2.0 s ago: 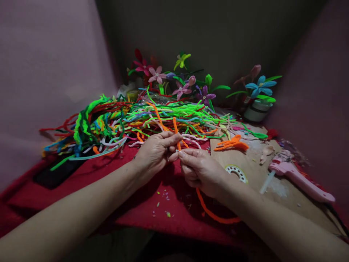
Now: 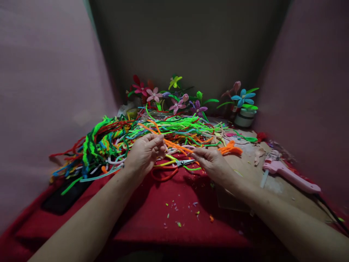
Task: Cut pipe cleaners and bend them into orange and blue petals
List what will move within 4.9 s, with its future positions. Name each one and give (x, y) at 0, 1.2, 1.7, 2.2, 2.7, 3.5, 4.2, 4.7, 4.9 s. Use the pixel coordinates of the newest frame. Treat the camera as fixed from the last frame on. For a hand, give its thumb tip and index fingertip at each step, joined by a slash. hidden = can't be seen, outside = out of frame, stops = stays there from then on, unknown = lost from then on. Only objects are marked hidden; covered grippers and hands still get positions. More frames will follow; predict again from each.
left hand: (167, 138)/(164, 141) (180, 145)/(179, 146) (186, 153)/(184, 154) (187, 160)/(189, 159) (189, 155)/(191, 150) (189, 151)/(188, 155) (188, 151)/(184, 153) stops
right hand: (190, 155)/(183, 157) (186, 143)/(184, 146) (181, 149)/(183, 158) (184, 154)/(188, 159) (185, 154)/(187, 160) (187, 157)/(190, 160) (186, 156)/(184, 159) (184, 160)/(185, 164) (183, 159)/(186, 167)

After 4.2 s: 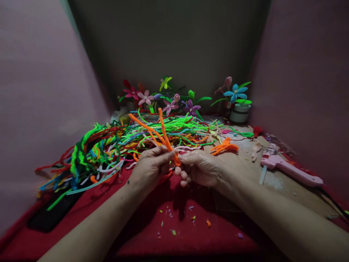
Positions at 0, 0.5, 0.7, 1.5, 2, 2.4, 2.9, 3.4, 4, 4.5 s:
orange pipe cleaner: (168, 146) (169, 145) (169, 146) (167, 149) (169, 149) (173, 149) (172, 150) (171, 151) (169, 157) (171, 158)
left hand: (178, 153)/(174, 155) (176, 150)/(174, 155) (177, 152)/(173, 157) (177, 152)/(171, 157) (178, 153)/(174, 156) (177, 154)/(174, 159) (176, 155)/(176, 157) (176, 158)/(178, 158) (175, 171)/(174, 176) (170, 156)/(170, 151)
right hand: (177, 159)/(175, 162) (174, 163)/(176, 166) (173, 162)/(177, 169) (174, 161)/(180, 170) (176, 161)/(182, 169) (177, 160)/(182, 167) (174, 161)/(183, 167) (176, 162)/(182, 170) (178, 172)/(179, 178) (180, 160)/(181, 167)

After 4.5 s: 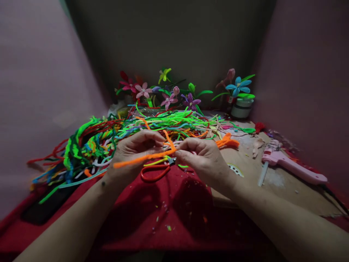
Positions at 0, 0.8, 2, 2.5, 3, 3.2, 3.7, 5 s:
orange pipe cleaner: (167, 152) (168, 149) (171, 150) (172, 154) (173, 154) (172, 152) (172, 159) (181, 146)
left hand: (166, 150)/(165, 144) (169, 149)/(167, 156) (172, 153)/(169, 162) (170, 148)/(168, 154) (173, 145)/(171, 155) (173, 143)/(168, 153) (174, 146)/(167, 156) (178, 165)/(185, 165)
right hand: (176, 154)/(177, 161) (172, 158)/(176, 166) (171, 156)/(176, 171) (167, 160)/(168, 172) (169, 160)/(168, 171) (169, 157)/(172, 174) (171, 151)/(164, 164) (179, 149)/(181, 152)

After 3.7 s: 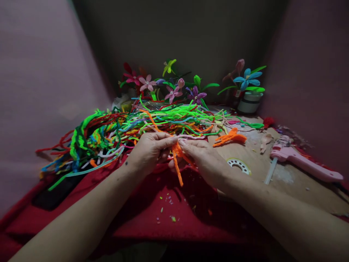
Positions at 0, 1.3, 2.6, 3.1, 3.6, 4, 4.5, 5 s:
orange pipe cleaner: (177, 151) (186, 139) (179, 143) (184, 140) stops
left hand: (179, 138)/(172, 148) (183, 157)/(191, 157) (181, 156)/(178, 161) (179, 150)/(178, 138) (184, 143)/(178, 153) (181, 151)/(179, 156) (188, 154)/(184, 144) (184, 155)/(183, 154)
right hand: (176, 143)/(169, 156) (184, 142)/(187, 144) (181, 151)/(182, 157) (184, 148)/(186, 148) (183, 147)/(185, 149) (181, 148)/(180, 147) (183, 144)/(184, 147) (183, 141)/(184, 144)

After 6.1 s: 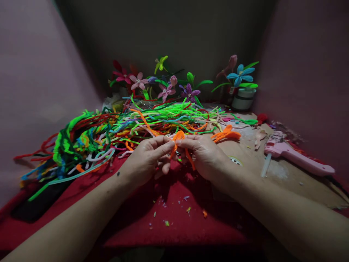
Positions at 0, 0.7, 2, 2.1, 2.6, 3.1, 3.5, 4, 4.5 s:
orange pipe cleaner: (179, 140) (178, 142) (171, 133) (171, 133) (171, 134) (172, 135) (174, 135) (175, 135) (179, 143)
left hand: (176, 145)/(176, 150) (176, 151)/(174, 155) (169, 145)/(166, 151) (169, 145)/(166, 149) (170, 147)/(168, 148) (169, 147)/(170, 146) (171, 145)/(174, 142) (171, 146)/(175, 142) (176, 152)/(176, 152)
right hand: (176, 143)/(180, 147) (172, 152)/(174, 159) (175, 134)/(179, 135) (175, 134)/(179, 136) (174, 136)/(180, 139) (173, 139)/(178, 142) (171, 141)/(172, 148) (170, 143)/(175, 147) (171, 140)/(175, 145)

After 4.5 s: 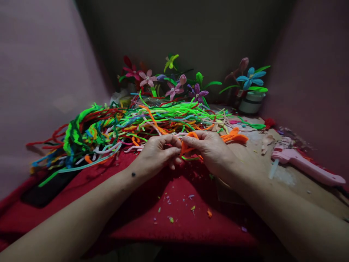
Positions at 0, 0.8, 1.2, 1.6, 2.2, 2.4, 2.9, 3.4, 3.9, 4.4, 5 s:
orange pipe cleaner: (188, 142) (185, 146) (185, 145) (184, 145) (183, 134) (178, 143) (177, 151) (172, 139) (181, 134) (173, 136) (169, 138)
left hand: (184, 150)/(184, 150) (179, 157)/(172, 159) (182, 147)/(181, 146) (185, 153)/(178, 159) (182, 140)/(175, 137) (178, 139)/(180, 136) (176, 140)/(175, 146) (180, 139)/(176, 145) (176, 146)/(173, 155) (175, 136)/(178, 139) (177, 135)/(174, 141)
right hand: (181, 138)/(183, 144) (185, 136)/(184, 140) (181, 139)/(180, 142) (186, 134)/(186, 142) (180, 140)/(181, 150) (174, 145)/(183, 160) (171, 154)/(183, 169) (174, 148)/(173, 153) (177, 138)/(183, 147) (173, 145)/(181, 152) (170, 144)/(174, 155)

